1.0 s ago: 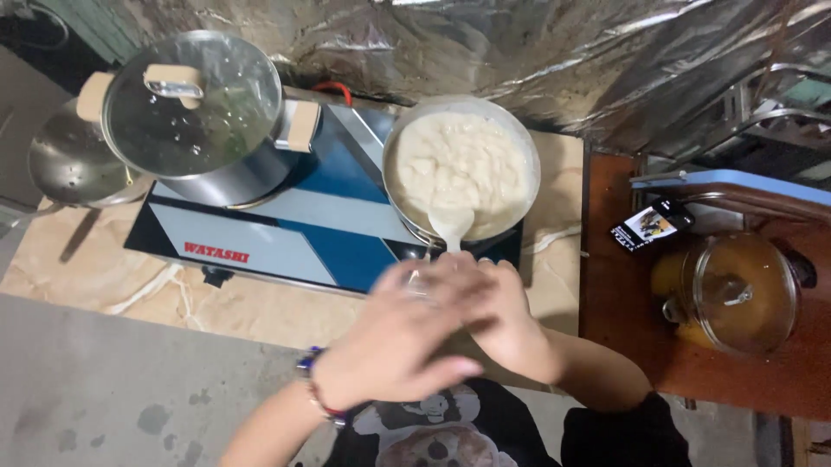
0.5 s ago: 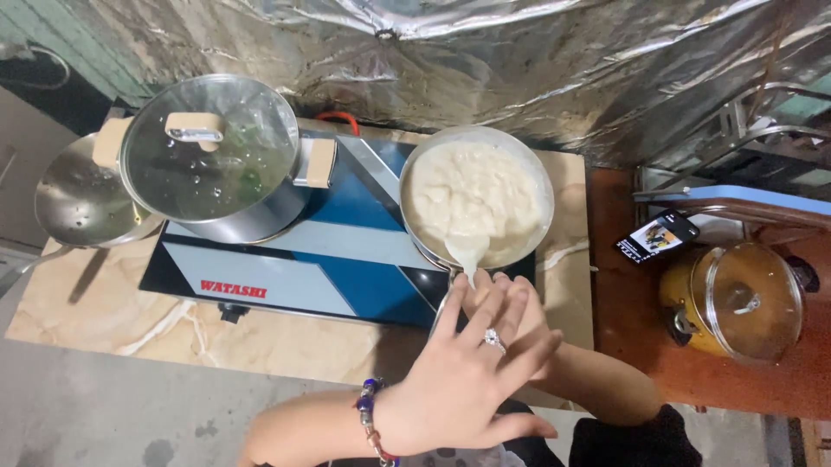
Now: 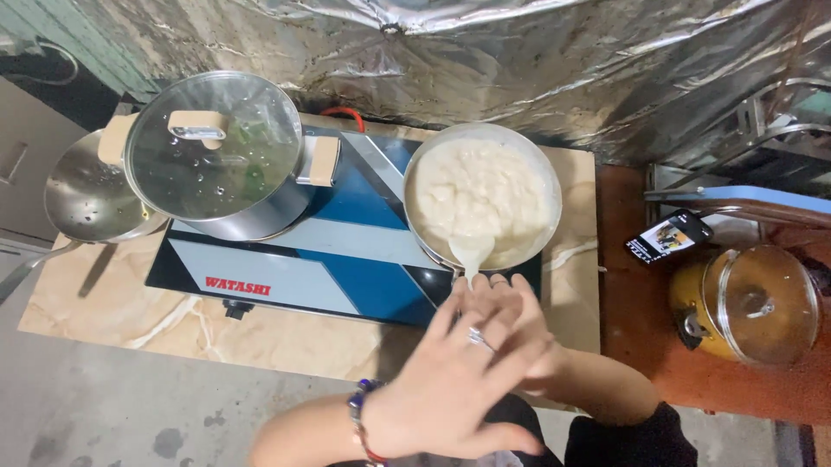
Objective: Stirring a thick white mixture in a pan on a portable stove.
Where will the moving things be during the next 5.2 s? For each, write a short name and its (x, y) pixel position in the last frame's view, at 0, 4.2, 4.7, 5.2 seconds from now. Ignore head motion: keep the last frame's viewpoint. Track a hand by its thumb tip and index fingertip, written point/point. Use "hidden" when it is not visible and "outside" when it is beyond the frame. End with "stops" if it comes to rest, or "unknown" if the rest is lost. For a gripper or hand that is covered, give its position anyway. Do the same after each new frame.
left hand: (533, 448)/(549, 341) outside/(507, 466) outside outside
right hand: (455, 299)/(464, 297) outside outside/(494, 459) (525, 457)/(524, 446)

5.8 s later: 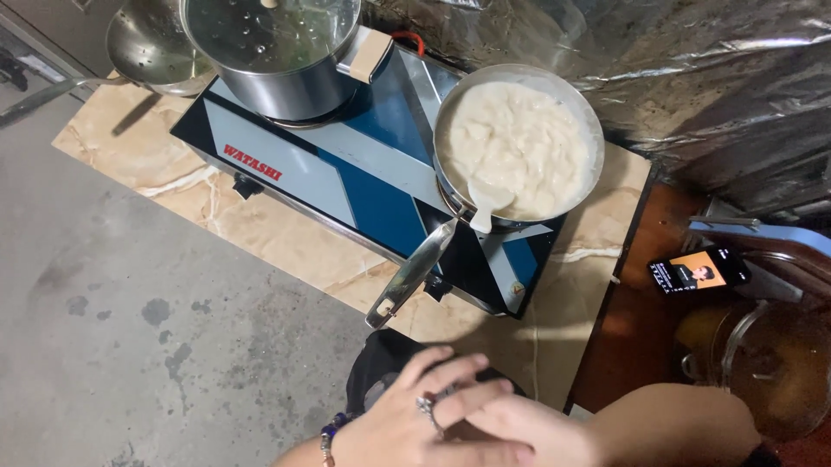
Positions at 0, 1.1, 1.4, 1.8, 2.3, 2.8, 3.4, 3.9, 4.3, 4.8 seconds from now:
white plastic rice spoon: (486, 205) (506, 196) (522, 201) (508, 195) (550, 198) (525, 220) (519, 226) (528, 230) (526, 229) (536, 240)
left hand: (501, 464)/(526, 449) (403, 300)/(404, 279) (408, 292)/(412, 258) (405, 297)/(419, 256) (403, 292)/(419, 257) (401, 294)/(418, 255) (395, 288)/(419, 251) (393, 290)/(419, 247) stops
right hand: (453, 444)/(443, 421) (544, 226)/(550, 219) (578, 244)/(576, 228) (551, 237)/(554, 234) (596, 237)/(600, 235) (565, 263)/(571, 252) (552, 269)/(553, 261) (557, 273)/(563, 269) (550, 273)/(556, 267) (562, 287)/(569, 282)

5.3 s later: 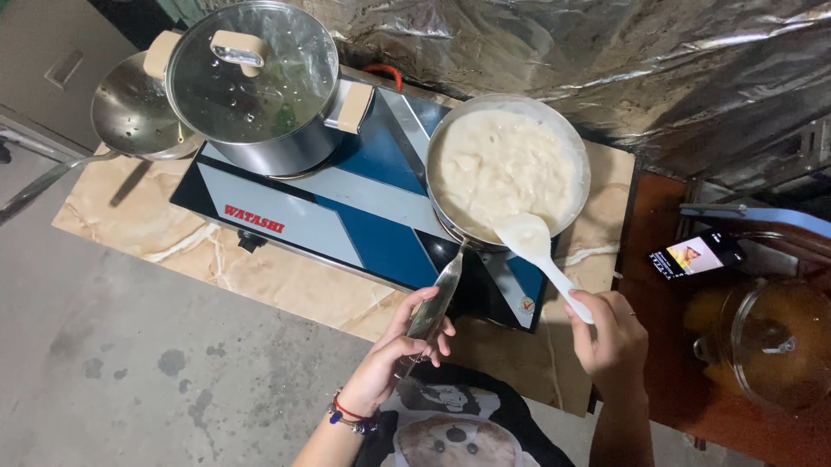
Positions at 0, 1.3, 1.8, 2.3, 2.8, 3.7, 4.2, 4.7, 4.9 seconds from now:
white plastic rice spoon: (544, 263) (567, 234) (567, 237) (506, 232) (560, 200) (525, 210) (576, 181) (497, 191) (541, 211)
left hand: (424, 343)/(438, 292) (421, 334)/(438, 292) (412, 323)/(428, 290) (389, 344)/(389, 311) (364, 345)/(362, 315) (421, 350)/(427, 317) stops
right hand: (572, 305)/(574, 296) (608, 267)/(607, 260) (611, 274)/(606, 266) (540, 251)/(539, 250) (593, 211)/(593, 214) (543, 217)/(540, 217) (611, 184)/(610, 195) (523, 209)/(519, 206) (586, 237)/(580, 229)

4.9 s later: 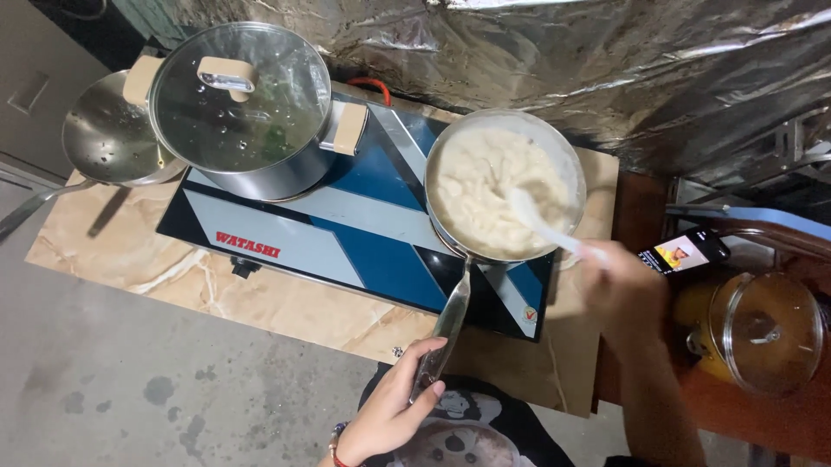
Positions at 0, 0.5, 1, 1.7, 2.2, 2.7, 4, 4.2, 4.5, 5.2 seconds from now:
white plastic rice spoon: (545, 230) (557, 160) (489, 200) (597, 168) (497, 180) (577, 177) (586, 172) (554, 149) (496, 180) (546, 239)
right hand: (591, 255)/(585, 246) (579, 150)/(581, 158) (520, 211)/(507, 207) (640, 143)/(640, 166) (521, 172)/(512, 178) (624, 163)/(618, 172) (621, 150)/(617, 160) (577, 122)/(574, 146) (510, 176)/(500, 175) (579, 229)/(568, 226)

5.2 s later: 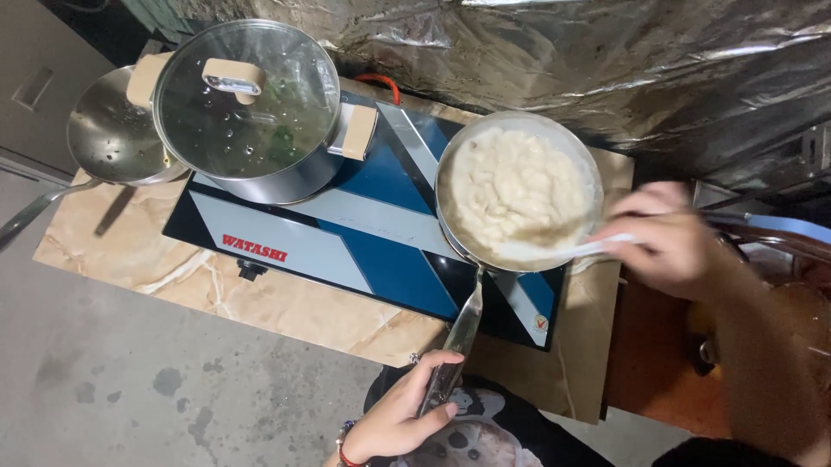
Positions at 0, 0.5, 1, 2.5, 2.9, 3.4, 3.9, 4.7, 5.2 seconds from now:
white plastic rice spoon: (565, 252) (509, 186) (614, 169) (563, 187) (549, 152) (509, 206) (580, 170) (503, 202) (594, 178)
left hand: (453, 405)/(461, 358) (452, 406)/(460, 360) (454, 405)/(462, 359) (455, 377)/(460, 320) (454, 371)/(473, 332) (455, 367)/(477, 329) (456, 368)/(475, 329) stops
right hand: (600, 243)/(588, 239) (534, 169)/(541, 176) (663, 140)/(675, 168) (601, 169)/(608, 179) (567, 126)/(568, 133) (538, 193)/(542, 192) (621, 151)/(631, 156) (531, 182)/(538, 179) (630, 158)/(642, 187)

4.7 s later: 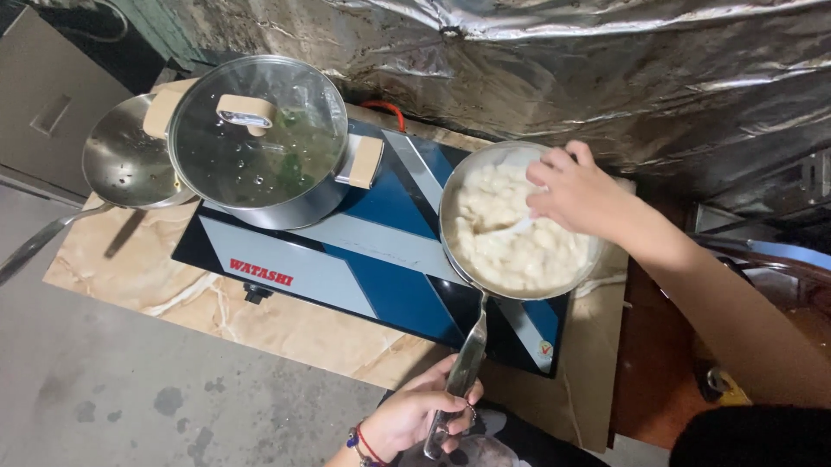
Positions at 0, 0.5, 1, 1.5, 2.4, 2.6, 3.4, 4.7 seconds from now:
white plastic rice spoon: (509, 230) (599, 208) (532, 187) (551, 234) (576, 217) (588, 232) (516, 229) (530, 233)
right hand: (536, 210)/(543, 207) (635, 190)/(647, 218) (534, 171)/(550, 170) (581, 224)/(610, 234) (611, 210)/(628, 211) (613, 212)/(640, 225) (537, 216)/(545, 213) (570, 212)/(557, 218)

